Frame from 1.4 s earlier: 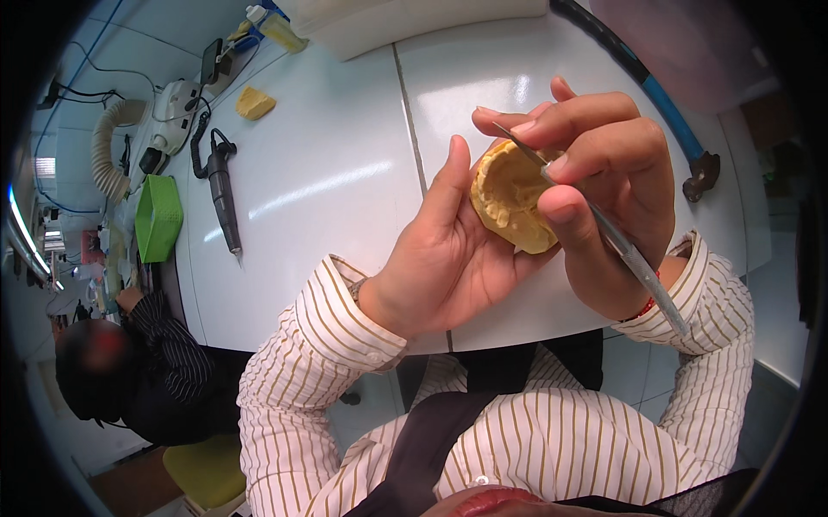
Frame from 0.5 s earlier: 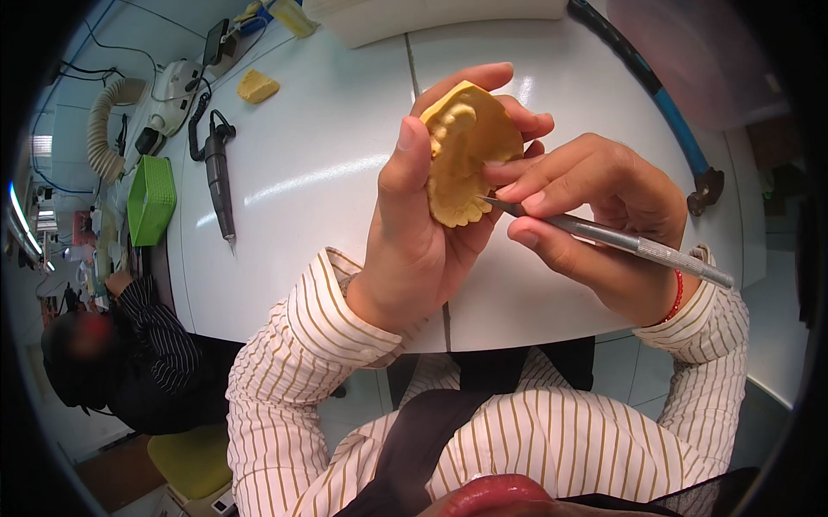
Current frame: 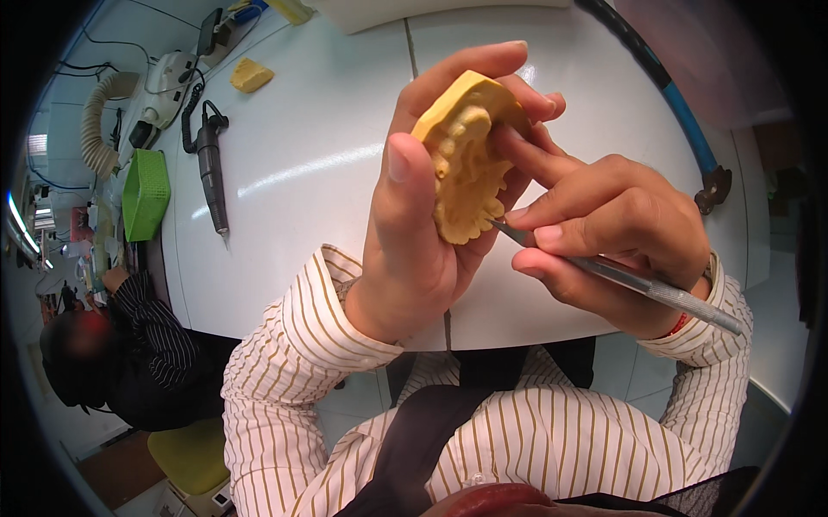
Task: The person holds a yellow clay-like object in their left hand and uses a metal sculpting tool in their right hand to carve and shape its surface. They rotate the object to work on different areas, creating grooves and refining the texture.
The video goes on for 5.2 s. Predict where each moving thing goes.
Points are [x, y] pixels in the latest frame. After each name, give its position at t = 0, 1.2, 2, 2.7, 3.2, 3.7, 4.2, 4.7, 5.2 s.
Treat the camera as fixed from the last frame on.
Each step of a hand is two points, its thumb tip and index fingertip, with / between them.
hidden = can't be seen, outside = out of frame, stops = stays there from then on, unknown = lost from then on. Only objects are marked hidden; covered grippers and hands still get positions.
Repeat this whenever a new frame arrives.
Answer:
yellow dental cast: [467, 155] [476, 168] [473, 165] [475, 163] [476, 164] [468, 163] [462, 161] [504, 182] [521, 221]
metal sculpting tool: [613, 271] [612, 284] [610, 281] [608, 280] [610, 281] [612, 283] [623, 267] [672, 226] [664, 264]
left hand: [331, 138]/[498, 36] [342, 181]/[510, 51] [339, 175]/[500, 49] [338, 171]/[504, 53] [354, 177]/[502, 55] unknown
right hand: [519, 272]/[548, 249] [521, 283]/[548, 261] [516, 276]/[540, 258] [518, 267]/[540, 254] [521, 261]/[544, 254] [521, 261]/[543, 254] [548, 258]/[577, 237] [620, 222]/[648, 179] [607, 268]/[629, 250]

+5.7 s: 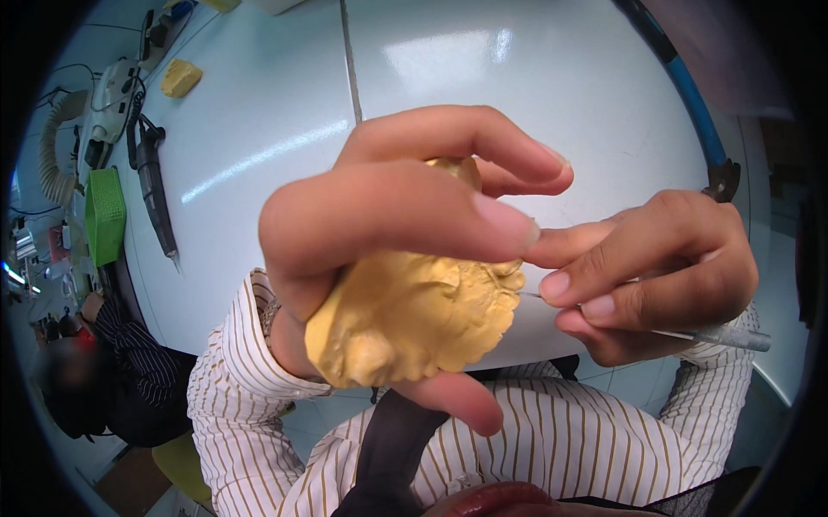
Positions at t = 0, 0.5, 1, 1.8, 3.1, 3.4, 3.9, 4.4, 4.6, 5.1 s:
yellow dental cast: [418, 284] [416, 286] [408, 281] [406, 298] [409, 302] [406, 291] [405, 301] stops
metal sculpting tool: [647, 322] [633, 330] [627, 328] [635, 327] [632, 338] [613, 340] [629, 332] stops
left hand: [455, 417]/[557, 227] [467, 423]/[550, 235] [460, 420]/[527, 240] [476, 433]/[543, 260] [481, 430]/[536, 272] [460, 424]/[508, 268] [469, 440]/[518, 292] [468, 436]/[512, 295] [468, 436]/[507, 298] [472, 432]/[509, 290]
right hand: [565, 308]/[597, 312] [551, 316]/[586, 315] [552, 308]/[577, 311] [550, 323]/[590, 315] [544, 330]/[576, 323] [544, 325]/[561, 323] [548, 329]/[580, 327] [561, 329]/[590, 314] [552, 332]/[583, 321] [554, 324]/[585, 318]

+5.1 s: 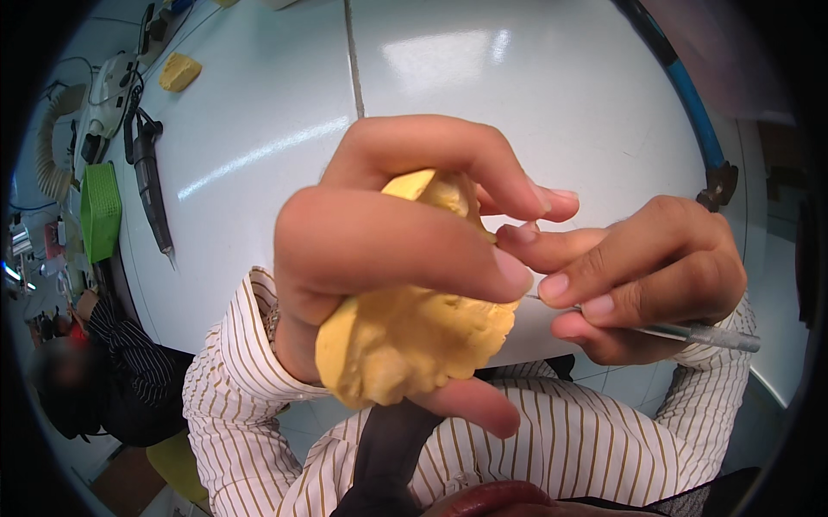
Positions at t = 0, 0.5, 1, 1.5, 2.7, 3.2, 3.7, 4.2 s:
yellow dental cast: [417, 293] [419, 297] [418, 296] [417, 290] [409, 318] stops
metal sculpting tool: [643, 324] [641, 327] [639, 326] [637, 323] [635, 348] [630, 351] [626, 358] [629, 361]
left hand: [482, 429]/[532, 279] [485, 426]/[540, 272] [487, 427]/[534, 281] [476, 432]/[529, 270] [473, 438]/[488, 320] [482, 439]/[490, 323] [471, 444]/[484, 328] [462, 436]/[481, 325]
right hand: [563, 318]/[596, 312] [557, 319]/[591, 316] [557, 323]/[592, 312] [552, 319]/[589, 309] [553, 344]/[585, 344] [546, 341]/[583, 338] [548, 342]/[574, 346] [547, 352]/[577, 354]

